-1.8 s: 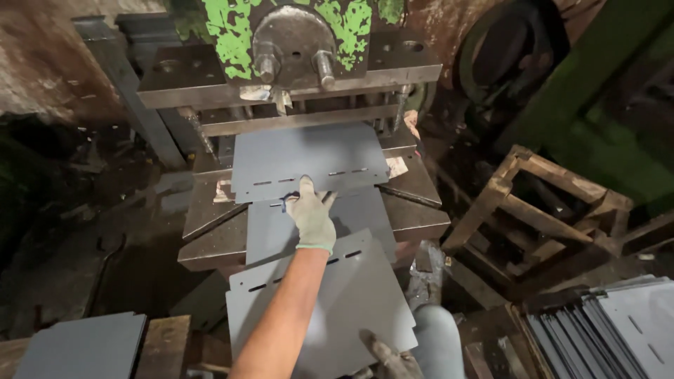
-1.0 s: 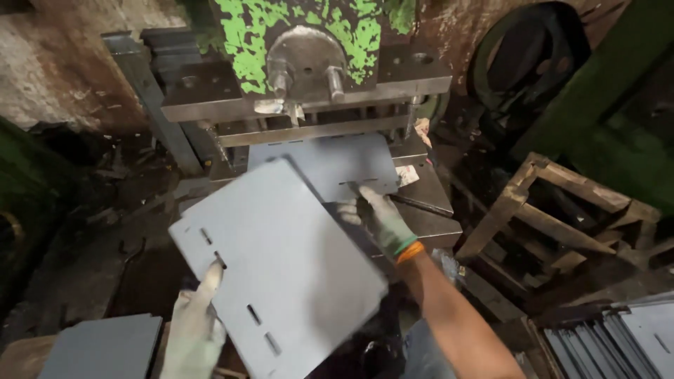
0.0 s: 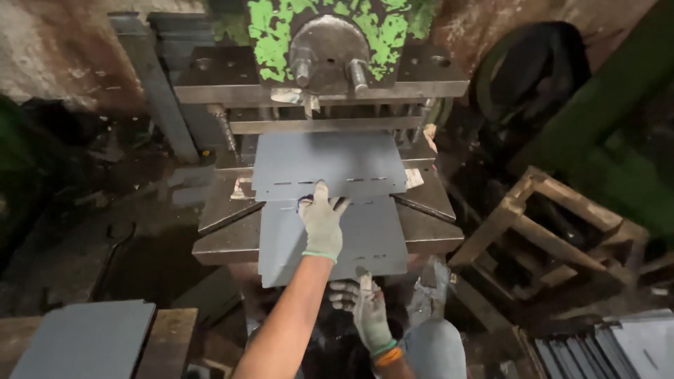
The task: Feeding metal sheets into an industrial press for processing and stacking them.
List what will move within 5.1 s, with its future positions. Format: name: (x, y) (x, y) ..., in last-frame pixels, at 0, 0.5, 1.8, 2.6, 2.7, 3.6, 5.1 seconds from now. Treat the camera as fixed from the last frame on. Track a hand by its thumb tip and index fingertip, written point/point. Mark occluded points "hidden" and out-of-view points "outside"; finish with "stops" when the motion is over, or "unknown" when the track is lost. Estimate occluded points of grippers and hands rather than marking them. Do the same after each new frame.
grey metal sheet: (329, 164) (333, 169) (346, 228) (343, 243) stops
grey metal sheet: (84, 343) (84, 343) outside hidden hidden (352, 185) (310, 206)
left hand: (319, 182)/(320, 189) (324, 186)/(324, 194) (143, 341)/(85, 343) unknown
right hand: (369, 273)/(352, 270) (345, 295)/(332, 289) (371, 285)/(359, 276) (353, 285)/(342, 276) (354, 284)/(341, 276) (358, 300)/(353, 301) (379, 194)/(368, 190)

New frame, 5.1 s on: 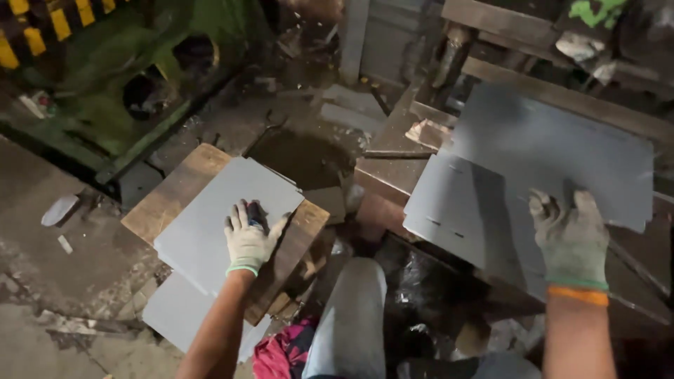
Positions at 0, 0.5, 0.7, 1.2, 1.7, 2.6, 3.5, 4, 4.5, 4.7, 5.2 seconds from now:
grey metal sheet: (553, 158) (539, 184) (531, 207) (504, 227) (502, 244) (481, 254) (468, 280) (455, 292) (456, 232) (491, 177) (550, 164)
grey metal sheet: (226, 223) (226, 223) (223, 210) (227, 214) (226, 218) (222, 165) (542, 160) (539, 165) (557, 165) (569, 227) (442, 292)
left hand: (285, 220)/(251, 199) (281, 199)/(258, 184) (286, 185)/(283, 178) (295, 179)/(301, 179) (304, 175)/(304, 177) (220, 189)/(220, 211) (509, 165)/(500, 174) (507, 177)/(493, 185) (398, 214)/(410, 199) (450, 198)/(454, 172) (517, 172)/(503, 176)
right hand: (583, 194)/(568, 184) (562, 242)/(552, 233) (553, 272)/(543, 264) (532, 283)/(521, 266) (531, 296)/(516, 281) (507, 318)/(495, 301) (486, 339)/(477, 319) (491, 362)/(491, 343) (567, 214)/(544, 197) (521, 265)/(506, 258) (468, 349)/(468, 332)

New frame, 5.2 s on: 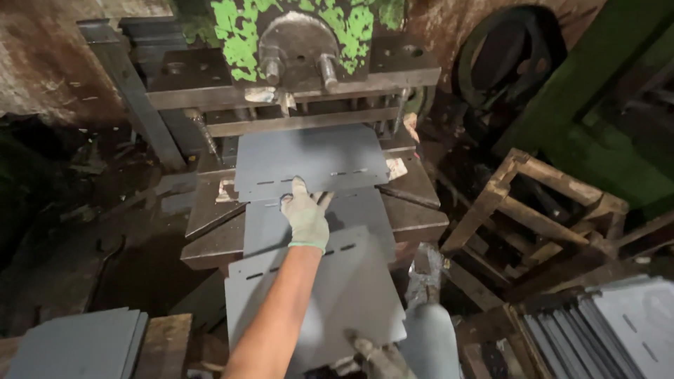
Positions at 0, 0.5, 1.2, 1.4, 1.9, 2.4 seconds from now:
grey metal sheet: (311, 162) (310, 170) (369, 193) (321, 241) (328, 237) (328, 237)
grey metal sheet: (321, 303) (329, 308) (268, 208) (303, 165) (307, 167) (316, 171)
left hand: (294, 181)/(294, 187) (300, 181)/(303, 193) (235, 238)/(234, 238) (280, 188)/(282, 192) (295, 184)/(297, 190) (301, 189)/(300, 194)
right hand: (354, 336)/(354, 320) (382, 336)/(378, 317) (358, 220)/(347, 216) (361, 268)/(350, 256) (356, 277)/(336, 285) (331, 284)/(318, 298)

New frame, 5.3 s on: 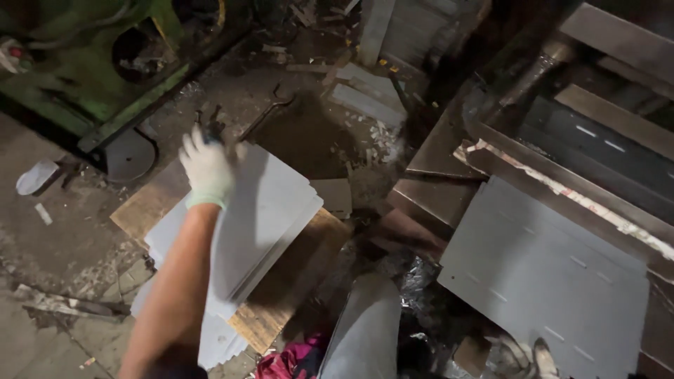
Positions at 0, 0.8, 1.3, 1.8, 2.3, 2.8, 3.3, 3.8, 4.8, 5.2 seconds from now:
grey metal sheet: (548, 279) (558, 301) stops
grey metal sheet: (232, 221) (294, 226) outside outside (669, 246) (655, 225) (645, 218) (605, 205) (649, 242) outside
grey metal sheet: hidden hidden (295, 213) (295, 213) (295, 213) (295, 213) (239, 248) (233, 248) (255, 259) (239, 256)
left hand: (243, 153)/(219, 143) (218, 202)/(197, 220) (548, 233)/(531, 234) (596, 216)/(571, 210) (581, 217)/(575, 212) (291, 238)/(273, 216) (288, 253)/(272, 232) (238, 226)/(194, 211) (300, 285)/(287, 253) (259, 253)/(242, 249)
right hand: (546, 344)/(523, 323) (537, 330)/(521, 304) (528, 324)/(512, 304) (527, 331)/(501, 316) (654, 324)/(617, 295) (664, 267)/(646, 252) (655, 262)/(639, 245) (658, 271)/(635, 250) (629, 267)/(626, 254) (638, 318)/(632, 304)

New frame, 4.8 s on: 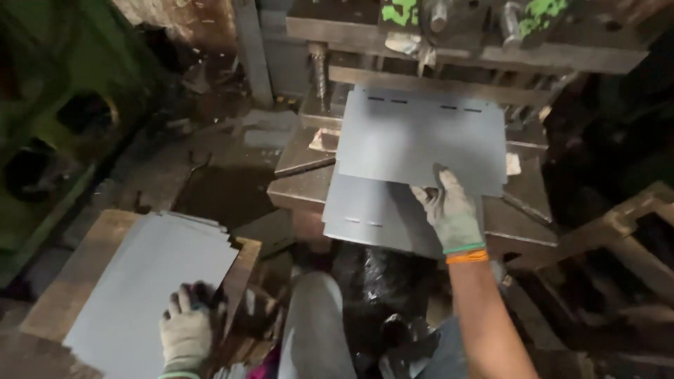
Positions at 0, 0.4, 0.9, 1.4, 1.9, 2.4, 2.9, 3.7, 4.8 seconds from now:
grey metal sheet: (423, 142) (437, 165) (426, 200) (426, 233) (415, 260) (405, 266) (405, 263) (421, 131) (437, 120)
grey metal sheet: (153, 295) (133, 297) (151, 295) (151, 234) (431, 129) (429, 131) (426, 134) (396, 271) (378, 233)
left hand: (224, 305)/(203, 283) (169, 292)/(151, 295) (219, 297)/(189, 279) (132, 266)/(131, 270) (397, 146)/(392, 153) (403, 138)/(404, 144) (395, 212)/(381, 214) (408, 145)/(404, 149) (332, 204)/(334, 217)
right hand: (448, 168)/(447, 160) (449, 200)/(444, 192) (456, 235)/(451, 220) (452, 273)/(447, 261) (440, 300)/(440, 288) (440, 314)/(446, 296) (467, 292)/(456, 274) (428, 312)/(439, 294) (495, 175)/(454, 175)

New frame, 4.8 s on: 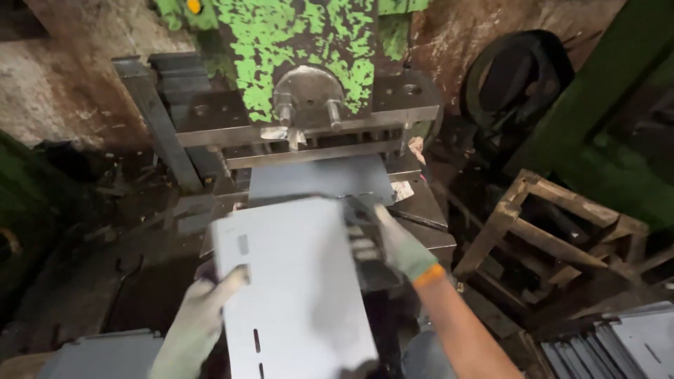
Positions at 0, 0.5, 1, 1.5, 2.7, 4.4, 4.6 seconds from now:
grey metal sheet: (324, 181) (332, 266) (340, 260) (340, 260) hidden hidden hidden
grey metal sheet: (295, 295) (309, 191) (319, 187) (322, 201) (334, 268) (326, 271) (326, 271)
grey metal sheet: (100, 358) (100, 358) (100, 358) (100, 358) outside (336, 202) (336, 199)
left hand: (242, 281)/(250, 293) (288, 215)/(288, 222) (304, 210)/(303, 218) (307, 212)/(308, 219) outside (203, 339)/(189, 349) outside
right hand: (375, 214)/(351, 222) (373, 296)/(363, 286) (368, 300)/(353, 300) (365, 294)/(355, 291) (371, 316)/(371, 298) (373, 207)/(353, 212) (364, 207)/(348, 208)

